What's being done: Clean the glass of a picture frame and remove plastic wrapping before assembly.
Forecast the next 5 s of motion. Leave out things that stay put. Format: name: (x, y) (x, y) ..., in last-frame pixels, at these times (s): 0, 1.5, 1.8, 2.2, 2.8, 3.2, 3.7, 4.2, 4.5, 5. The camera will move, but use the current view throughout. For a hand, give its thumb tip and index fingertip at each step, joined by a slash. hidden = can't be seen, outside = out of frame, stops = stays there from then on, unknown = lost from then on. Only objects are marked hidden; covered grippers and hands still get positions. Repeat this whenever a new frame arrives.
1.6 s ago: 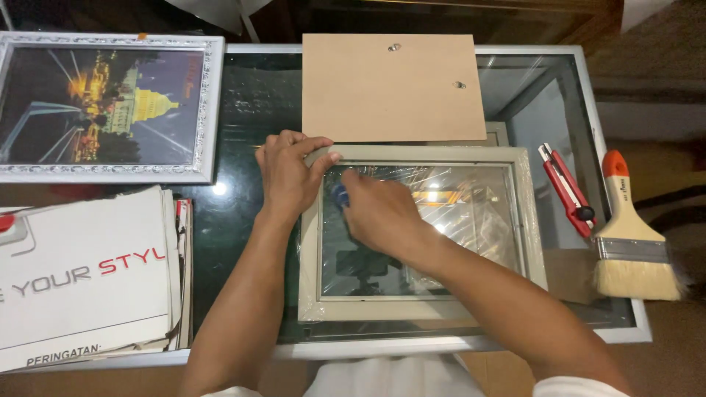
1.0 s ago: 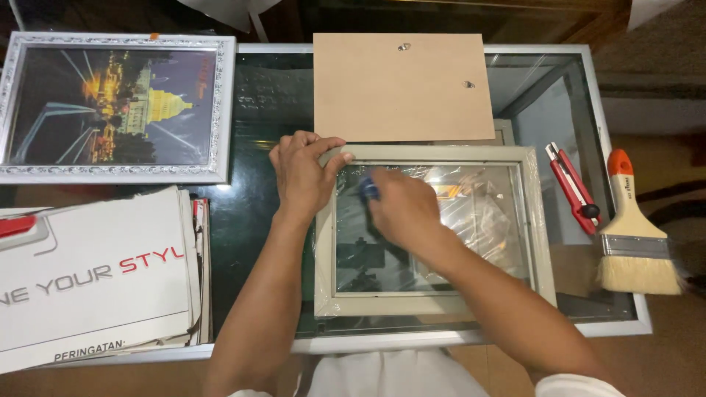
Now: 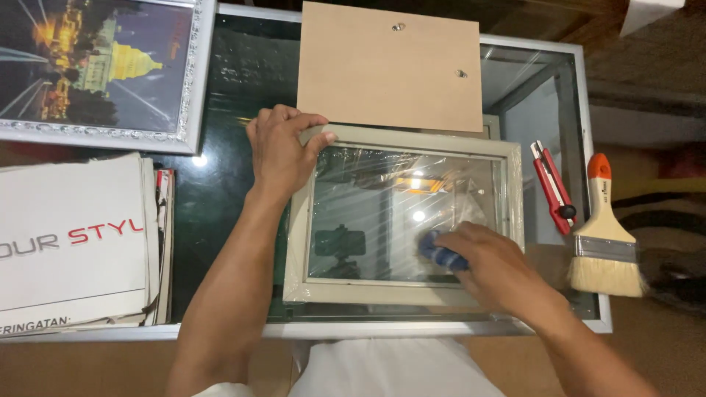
blue cleaning cloth: (441, 251) (486, 228) (346, 199) (456, 207) (353, 175) (451, 170) (436, 169) (492, 196) (500, 264) (384, 252)
right hand: (460, 269)/(438, 245) (481, 240)/(485, 222) (347, 215)/(354, 195) (452, 216)/(456, 199) (355, 194)/(359, 174) (442, 176)/(456, 167) (436, 173)/(440, 158) (499, 199)/(495, 191) (508, 273)/(500, 262) (400, 258)/(385, 257)

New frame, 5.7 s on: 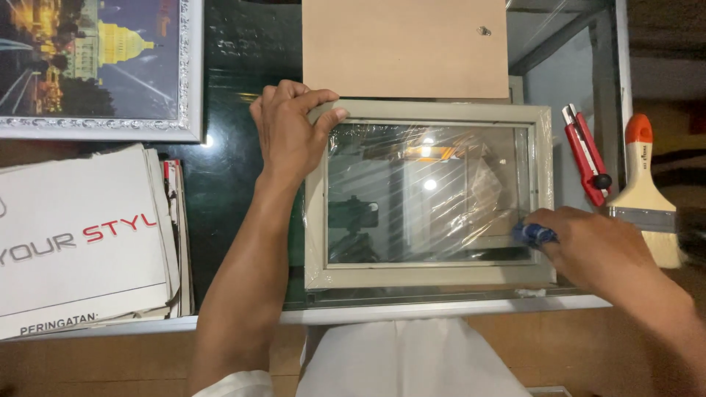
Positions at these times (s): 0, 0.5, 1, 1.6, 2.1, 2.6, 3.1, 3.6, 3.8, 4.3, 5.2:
blue cleaning cloth: (534, 234) (333, 203) (523, 206) (370, 197) (433, 179) (466, 160) (364, 136) (341, 206) (353, 263) (436, 182) (450, 196)
left hand: (344, 114)/(335, 100) (344, 113)/(337, 100) (341, 112)/(333, 98) (343, 113)/(335, 99) (341, 114)/(332, 99) (341, 117)/(333, 102) (339, 112)/(331, 97) (324, 100)/(326, 97) (329, 104)/(328, 103) (430, 188)/(435, 151) (438, 186)/(447, 134)
right hand: (553, 246)/(535, 230) (348, 223)/(333, 219) (540, 215)/(517, 205) (393, 201)/(368, 188) (451, 197)/(437, 172) (474, 175)/(470, 157) (367, 146)/(372, 139) (367, 208)/(345, 195) (378, 273)/(350, 255) (437, 187)/(435, 155) (465, 165)/(449, 159)

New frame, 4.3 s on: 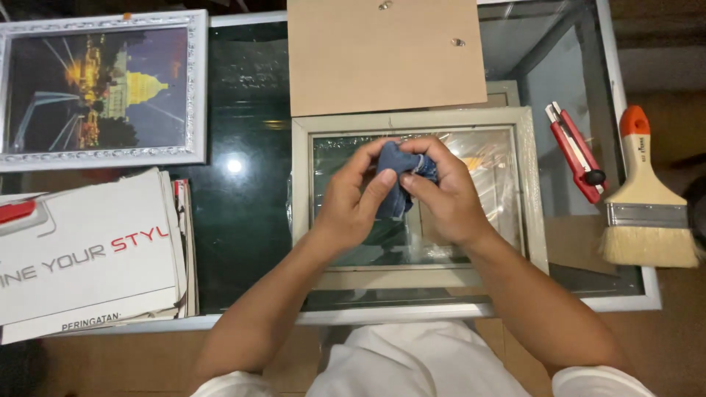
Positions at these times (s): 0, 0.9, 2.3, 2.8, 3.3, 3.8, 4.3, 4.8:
blue cleaning cloth: (399, 173) (409, 184) (376, 135) (503, 144) (391, 149) (413, 167) (504, 160) (355, 189)
left hand: (390, 177)/(396, 144) (383, 168)/(402, 127) (377, 139)/(365, 138) (491, 134)/(490, 131) (391, 156)/(374, 153) (411, 168)/(402, 171) (495, 168)/(484, 169) (355, 197)/(340, 198)
right hand: (402, 178)/(401, 150) (426, 156)/(414, 152) (521, 120)/(509, 105) (522, 117)/(509, 105) (520, 114)/(519, 110) (519, 115)/(512, 110) (522, 114)/(517, 109) (538, 115)/(530, 110)

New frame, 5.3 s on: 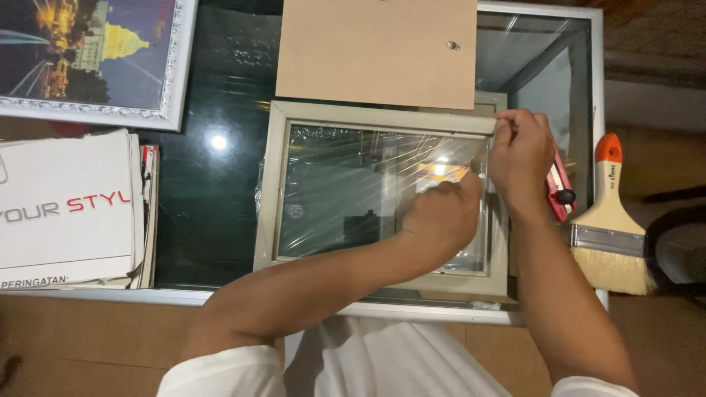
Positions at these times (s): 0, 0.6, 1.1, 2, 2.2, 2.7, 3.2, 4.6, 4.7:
blue cleaning cloth: (479, 190) (332, 195) (427, 215) (334, 213) (413, 216) (413, 197) (382, 179) hidden hidden
left hand: (461, 194)/(459, 197) (326, 199)/(312, 200) (410, 221)/(409, 216) (332, 207)/(315, 208) (407, 218)/(397, 217) (408, 193)/(399, 193) (366, 188)/(366, 180) (462, 163)/(462, 161) (478, 161)/(478, 160)
right hand: (502, 124)/(497, 121) (512, 125)/(505, 121) (512, 121)/(506, 118) (487, 126)/(494, 120) (483, 124)/(493, 117) (484, 123)/(496, 121) (495, 130)/(501, 127) (485, 129)/(493, 124) (495, 126)/(496, 125)

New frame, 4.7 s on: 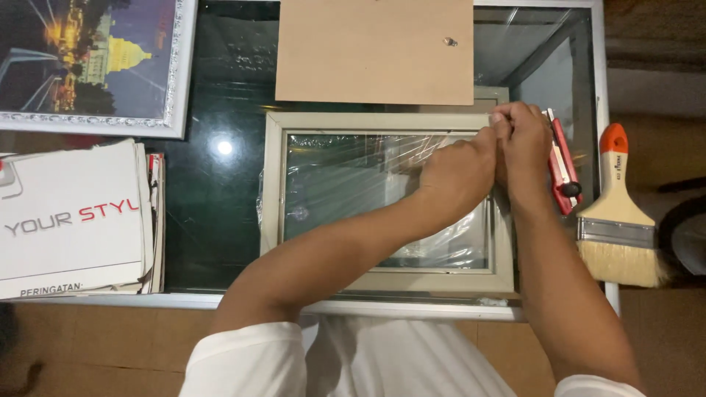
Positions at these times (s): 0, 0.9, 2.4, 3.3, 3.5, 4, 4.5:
blue cleaning cloth: hidden (385, 150) (467, 160) (445, 168) (448, 154) (404, 199) (394, 237)
left hand: (478, 154)/(478, 153) (381, 144)/(371, 142) (465, 161)/(466, 146) (457, 167)/(452, 148) (446, 156)/(442, 141) (401, 203)/(395, 189) (385, 248)/(384, 233)
right hand: (495, 117)/(496, 116) (495, 116)/(494, 113) (479, 121)/(495, 114) (471, 128)/(490, 116) stops

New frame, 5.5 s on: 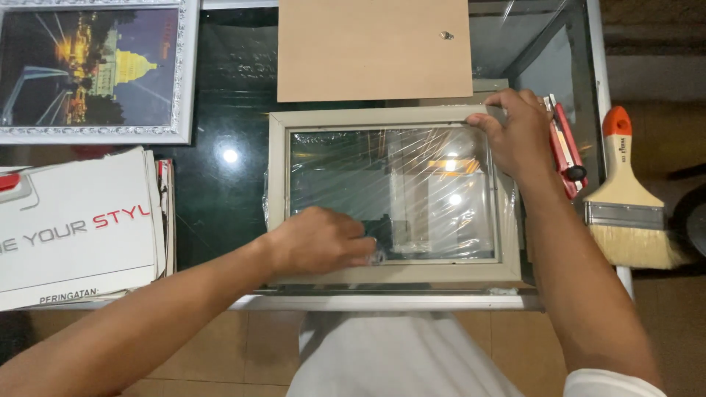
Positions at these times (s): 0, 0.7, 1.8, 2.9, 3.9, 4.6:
blue cleaning cloth: (374, 255) (361, 200) (344, 245) (314, 234) (331, 183) (387, 176)
left hand: (368, 258)/(362, 248) (358, 207)/(349, 193) (339, 249)/(332, 239) (308, 240)/(301, 226) (342, 172)/(323, 164) (387, 172)/(374, 171)

